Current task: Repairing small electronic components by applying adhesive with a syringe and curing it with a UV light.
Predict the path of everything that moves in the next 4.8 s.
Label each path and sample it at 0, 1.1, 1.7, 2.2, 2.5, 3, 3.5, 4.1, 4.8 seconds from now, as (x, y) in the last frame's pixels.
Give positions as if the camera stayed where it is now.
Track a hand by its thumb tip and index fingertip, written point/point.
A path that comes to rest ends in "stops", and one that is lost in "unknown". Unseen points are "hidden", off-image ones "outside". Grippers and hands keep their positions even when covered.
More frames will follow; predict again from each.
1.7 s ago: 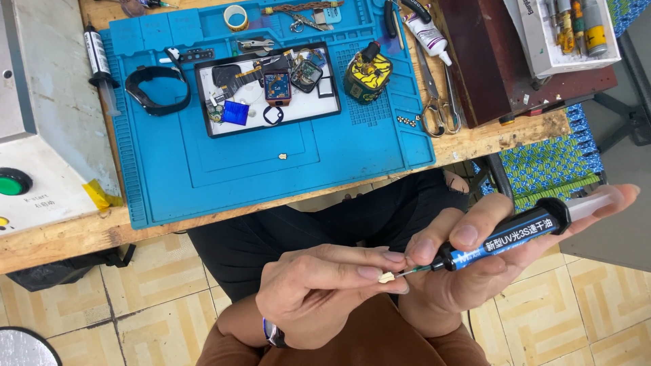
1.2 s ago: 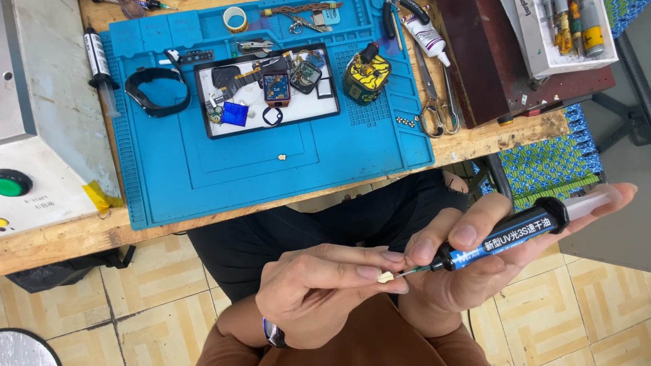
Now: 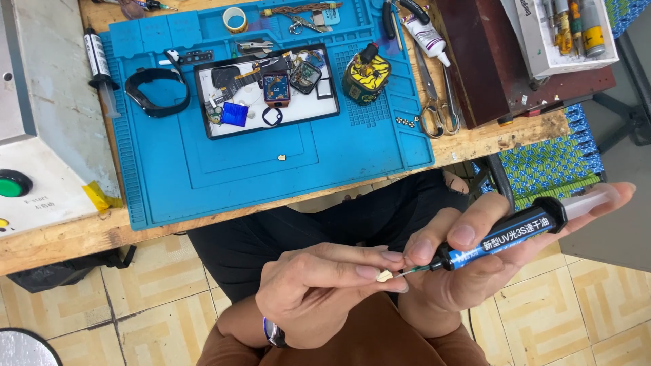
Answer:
UV adhesive syringe with blue and black label: (507, 235) (503, 236) (502, 236) (500, 237) (498, 235) (498, 234) (497, 232) stops
tiny gold electronic component: (384, 276) (381, 272) (379, 270) (377, 268) (376, 267) stops
left hand: (398, 295)/(374, 275) (395, 290)/(367, 272) (393, 289)/(364, 271) (395, 289)/(364, 267) stops
right hand: (542, 235)/(598, 207) (534, 242)/(607, 200) (532, 245)/(607, 201) (532, 246)/(606, 203) (526, 243)/(604, 201) (529, 242)/(603, 201) (521, 239)/(599, 198) stops

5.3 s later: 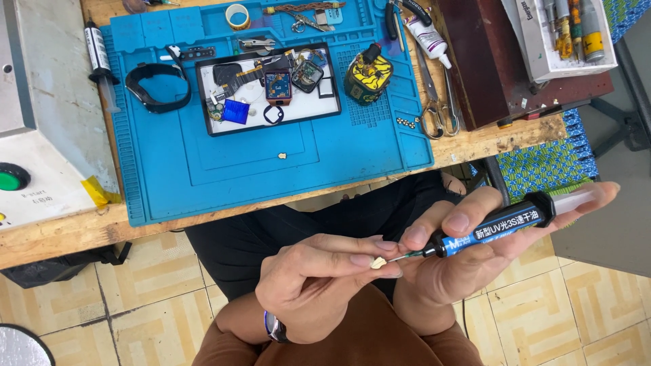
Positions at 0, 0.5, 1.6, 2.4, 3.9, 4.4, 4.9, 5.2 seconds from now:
UV adhesive syringe with blue and black label: (496, 228) (494, 221) (455, 190) (448, 203) (410, 116) (412, 124) stops
tiny gold electronic component: (378, 262) (379, 261) (385, 254) (385, 254) (319, 190) (322, 196) (324, 198) (331, 199)
left hand: (395, 286)/(365, 263) (396, 285)/(368, 262) (386, 261)/(375, 254) (397, 263)/(371, 255) (339, 199)/(306, 194) (341, 204)/(307, 200) (345, 206)/(311, 202) (351, 209)/(318, 204)
right hand: (533, 236)/(596, 195) (550, 229)/(596, 190) (440, 205)/(452, 158) (428, 218)/(438, 181) (400, 120)/(415, 83) (388, 106)/(402, 74) (349, 86)/(371, 38) (348, 94)/(378, 33)

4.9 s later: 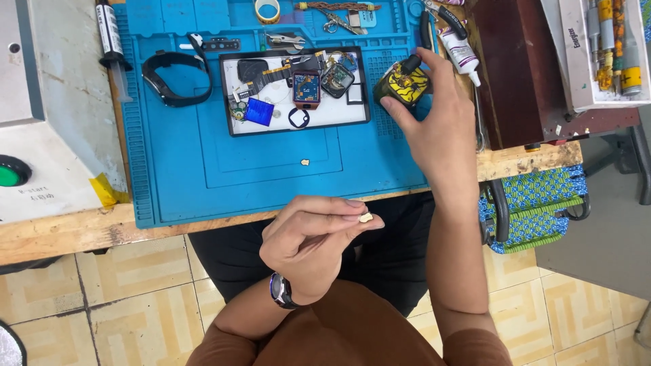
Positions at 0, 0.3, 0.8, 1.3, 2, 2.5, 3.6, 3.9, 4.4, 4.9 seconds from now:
tiny gold electronic component: (365, 218) (373, 220) (378, 216) (367, 215) (361, 226) (380, 242) (395, 246) (399, 243) (400, 246) (398, 249)
long metal tweezers: (479, 114) (479, 114) (479, 114) (479, 114) (479, 114) (471, 96) (501, 236) (500, 232) stops
left hand: (386, 227)/(353, 222) (392, 231)/(361, 226) (395, 222)/(368, 221) (383, 219)/(357, 221) (379, 226)/(352, 228) (396, 247)/(372, 247) (410, 250)/(384, 251) stops
right hand: (387, 98)/(417, 51) (385, 105)/(428, 47) (409, 226)/(424, 164) (484, 171)/(495, 155) (528, 147)/(524, 142) (483, 129)/(475, 124) (486, 235)/(468, 225) (484, 232)/(464, 222) (472, 230)/(456, 226) (466, 226)/(454, 226)

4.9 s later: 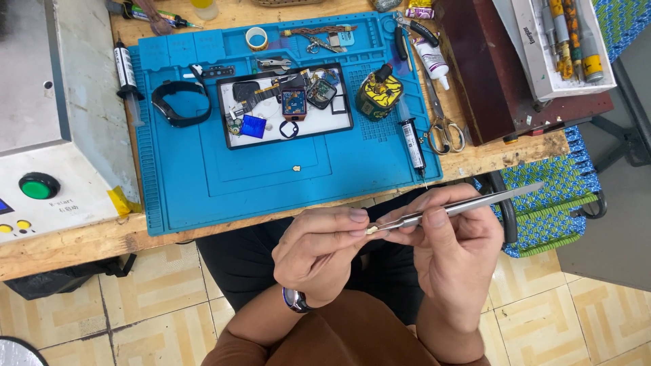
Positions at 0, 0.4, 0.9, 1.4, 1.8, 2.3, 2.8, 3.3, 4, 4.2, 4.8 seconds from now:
UV adhesive syringe with blue and black label: (413, 144) (413, 144) (413, 144) (413, 144) (413, 144) (413, 144) (413, 144) (413, 144) (411, 140) (468, 140) (486, 146)
tiny gold electronic component: (371, 230) (371, 229) (391, 220) (397, 240) (399, 262) (381, 305) (243, 255) (230, 169) (319, 180) (339, 180) (371, 192)
long metal tweezers: (458, 207) (457, 204) (497, 210) (526, 242) (543, 277) outside (442, 273) (447, 109) (427, 86) stops
left hand: (381, 233)/(360, 234) (381, 232)/(358, 231) (350, 217)/(363, 214) (387, 242)/(393, 235) (397, 267)/(397, 259) (375, 311)/(378, 304) (238, 262)/(247, 257) (225, 175)/(235, 171) (315, 182)/(313, 188) (330, 184)/(328, 190) (365, 195)/(360, 200)
right hand: (430, 204)/(423, 208) (432, 202)/(420, 208) (458, 201)/(447, 201) (465, 225)/(459, 223) (466, 247)/(462, 243) (510, 296)/(492, 285) (418, 247)/(424, 256) (437, 133)/(456, 142) (407, 152)/(419, 129) (456, 157)/(453, 151) (497, 167)/(464, 149)

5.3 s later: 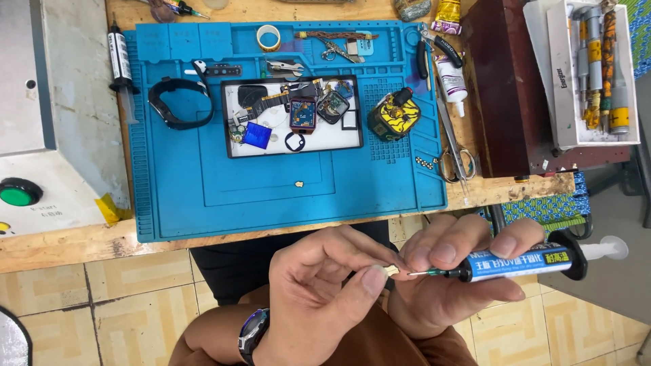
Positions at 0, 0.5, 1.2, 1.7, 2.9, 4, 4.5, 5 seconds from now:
UV adhesive syringe with blue and black label: (519, 262) (531, 285) (529, 286) (523, 280) (521, 282) (520, 276) (521, 271) (555, 221)
tiny gold electronic component: (392, 269) (393, 274) (388, 270) (385, 265) (382, 260) (381, 258) (382, 259) (369, 241)
left hand: (384, 272)/(373, 272) (385, 274)/(384, 279) (381, 268)/(383, 275) (378, 264)/(377, 270) (373, 260)/(373, 269) (373, 259)/(374, 269) (374, 260)/(374, 270) (362, 242)/(357, 254)
right hand: (516, 294)/(494, 251) (520, 315)/(507, 272) (510, 313)/(500, 270) (504, 306)/(496, 264) (494, 307)/(491, 266) (499, 301)/(493, 258) (503, 297)/(495, 254) (538, 238)/(509, 210)

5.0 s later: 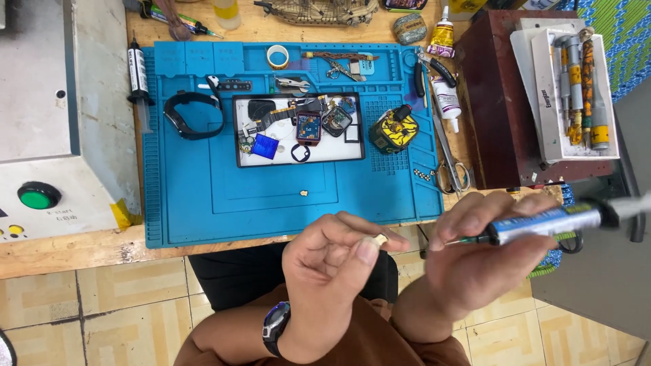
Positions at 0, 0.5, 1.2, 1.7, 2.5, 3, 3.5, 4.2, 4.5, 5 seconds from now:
UV adhesive syringe with blue and black label: (547, 223) (418, 210) (418, 179) stops
tiny gold electronic component: (379, 240) (313, 214) (303, 204) (307, 199) (403, 264) (399, 254) (394, 251) (390, 250) stops
long metal tweezers: (447, 153) (447, 153) (445, 137) (489, 162) (512, 251) (504, 253) stops
left hand: (373, 241)/(368, 252) (307, 217)/(311, 223) (296, 209)/(300, 219) (301, 206)/(308, 211) (397, 265)/(390, 274) (389, 257)/(385, 263) (385, 254)/(379, 261) stops
right hand: (533, 238)/(506, 213) (411, 228)/(431, 219) (455, 182)/(462, 177) (495, 198)/(497, 187) (499, 258)/(468, 253) (462, 265)/(456, 253) (459, 262)/(450, 253) (455, 262)/(444, 252) stops

